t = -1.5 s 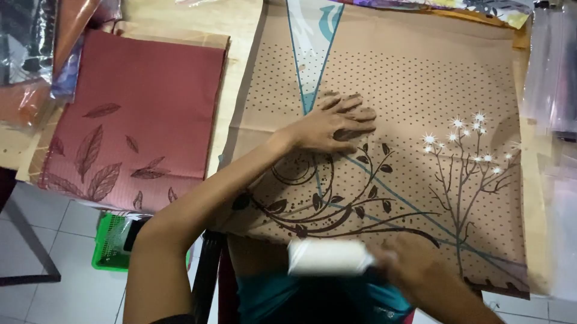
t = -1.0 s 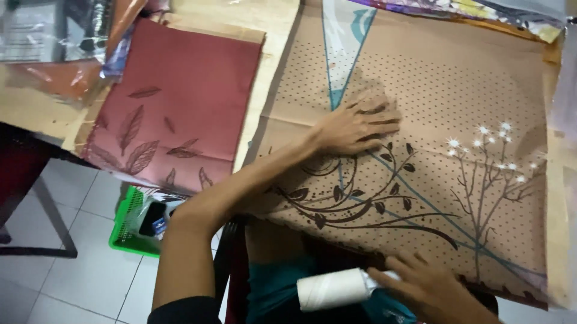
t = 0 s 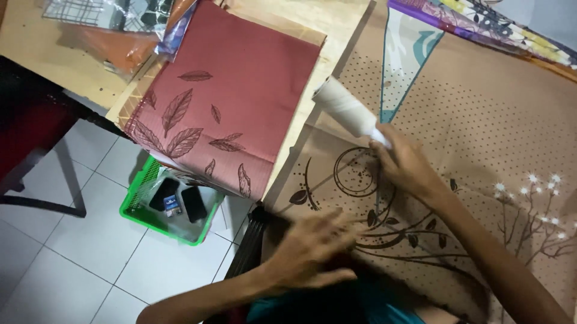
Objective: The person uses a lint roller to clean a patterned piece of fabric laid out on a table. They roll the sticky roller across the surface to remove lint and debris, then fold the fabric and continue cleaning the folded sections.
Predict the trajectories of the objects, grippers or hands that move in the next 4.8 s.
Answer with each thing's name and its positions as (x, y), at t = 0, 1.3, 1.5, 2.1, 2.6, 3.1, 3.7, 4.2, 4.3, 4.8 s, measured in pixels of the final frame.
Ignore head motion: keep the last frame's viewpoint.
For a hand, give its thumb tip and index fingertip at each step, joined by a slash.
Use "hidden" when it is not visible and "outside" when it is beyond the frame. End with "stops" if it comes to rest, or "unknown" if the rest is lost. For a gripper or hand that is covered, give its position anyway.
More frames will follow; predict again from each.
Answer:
white lint roller: (352, 112) (338, 125) (329, 147) (258, 271) (307, 246) (366, 267) outside outside outside outside
tan dotted patterned fabric: (437, 176) (439, 179) (439, 179) (463, 206) (488, 224) (497, 219) (511, 217) (532, 208) (529, 205) (564, 203)
left hand: (355, 277)/(365, 229) (274, 188)/(262, 187) (354, 109)/(362, 114) (361, 147)/(367, 133) (321, 238)/(364, 212) (312, 235)/(373, 212) (327, 238)/(399, 222) (349, 230)/(423, 222) (346, 242)/(420, 219) (467, 311)/(529, 280)
right hand: (373, 145)/(369, 131) (365, 157)/(364, 144) (355, 172)/(357, 158) (295, 301)/(296, 279) (312, 270)/(313, 273) (367, 278)/(370, 276) outside outside outside outside

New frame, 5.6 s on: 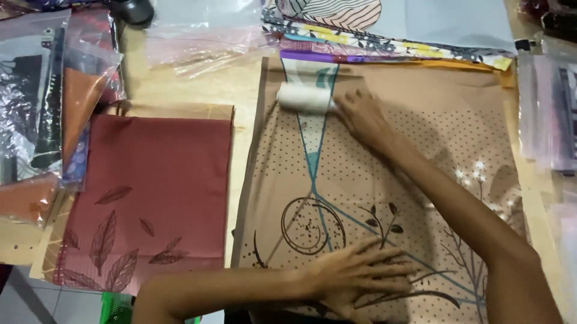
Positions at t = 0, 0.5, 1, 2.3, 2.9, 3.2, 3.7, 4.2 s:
white lint roller: (309, 100) (280, 135) (282, 43) (499, 80) (442, 92) (479, 88) (556, 95) (456, 159)
tan dotted patterned fabric: (379, 189) (372, 174) (377, 176) (404, 191) (409, 184) (404, 182) (411, 178) (404, 185)
left hand: outside/(412, 286) (366, 298)/(404, 280) (361, 294)/(401, 278) (379, 112)/(373, 74) (385, 111)/(374, 69) (383, 106)/(375, 68) (390, 107)/(383, 68) (390, 116)/(376, 77)
right hand: (331, 113)/(334, 105) (307, 137)/(305, 129) (302, 55)/(304, 41) (506, 102)/(492, 109) (452, 125)/(431, 116) (471, 123)/(460, 117) (547, 122)/(535, 118) (482, 191)/(466, 184)

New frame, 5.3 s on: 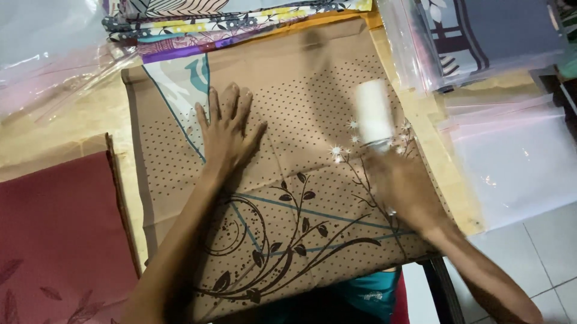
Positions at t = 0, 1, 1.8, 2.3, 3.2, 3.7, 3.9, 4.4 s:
white lint roller: (376, 121) (322, 138) (338, 109) (349, 103) (355, 73) (296, 74) (341, 54) outside
tan dotted patterned fabric: (279, 162) (283, 163) (281, 161) (278, 162) (279, 167) (285, 162) (283, 165) (288, 173)
left hand: (267, 122)/(251, 93) (286, 124)/(274, 91) (280, 132)/(270, 105) (279, 137)/(263, 105) (283, 136)/(266, 105) (285, 138)/(267, 106) (283, 137)/(266, 105) (281, 100)/(264, 77)
right hand: (371, 175)/(362, 169) (332, 181)/(322, 169) (330, 145)/(344, 133) (345, 132)/(358, 120) (351, 102)/(363, 93) (297, 105)/(303, 83) (341, 82)/(352, 78) (421, 23)/(437, 21)

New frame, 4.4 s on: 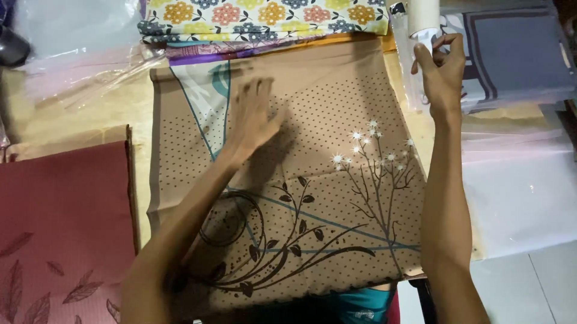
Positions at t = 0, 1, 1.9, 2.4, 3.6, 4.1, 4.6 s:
white lint roller: (424, 22) (385, 61) (407, 42) (329, 84) (338, 83) stops
tan dotted patterned fabric: (288, 171) (305, 170) (337, 257) outside outside outside outside
left hand: (288, 104)/(276, 83) (326, 63)/(326, 44) (312, 181)/(335, 152) outside unknown
right hand: (419, 47)/(434, 46) (405, 77)/(414, 79) (440, 75)/(457, 63) (354, 129)/(365, 124) unknown

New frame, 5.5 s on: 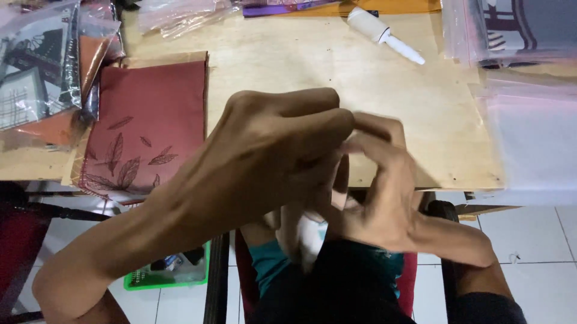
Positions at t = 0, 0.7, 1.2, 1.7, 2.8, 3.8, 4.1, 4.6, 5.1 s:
tan dotted patterned fabric: (311, 212) (329, 159) (408, 207) (337, 138) (325, 92) (329, 99) (329, 91) (326, 73) (329, 103)
left hand: (330, 130)/(327, 157) (258, 139)/(215, 138) (251, 186)/(258, 187) (183, 86)/(176, 97) (241, 26)/(240, 32) (239, 15)/(241, 19) (237, 19)/(240, 13) (281, 162)/(287, 163) (246, 186)/(243, 181)
right hand: (311, 188)/(346, 137) (451, 137)/(431, 117) unknown

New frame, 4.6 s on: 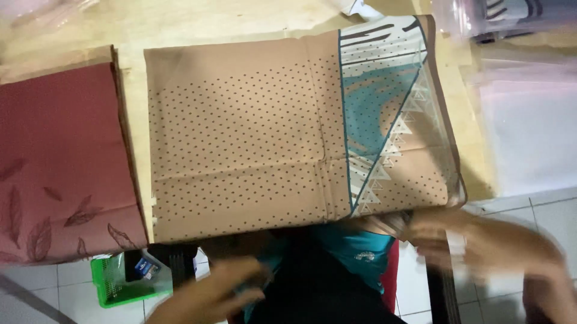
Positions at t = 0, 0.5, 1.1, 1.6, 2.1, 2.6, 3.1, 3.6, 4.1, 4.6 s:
white lint roller: (356, 6) (356, 6) (356, 6) (356, 6) (356, 6) (343, 1) (402, 6) (385, 4) (338, 57) (342, 41)
left hand: (259, 282)/(267, 268) (218, 267)/(213, 258) (203, 117)/(191, 87) (175, 55)/(173, 53) (167, 48)/(165, 55) (169, 48)/(167, 52) (164, 41)/(162, 50) (241, 72)/(226, 55) (295, 159)/(292, 101) (292, 247)/(314, 229)
right hand: (417, 247)/(401, 239) (381, 228)/(386, 219) (407, 49)/(411, 12) (399, 35)/(412, 44) (398, 35)/(419, 49) (370, 17)/(374, 2) (404, 33)/(418, 7) (391, 47)/(396, 27) (367, 82)/(371, 73) (378, 76)/(373, 68)

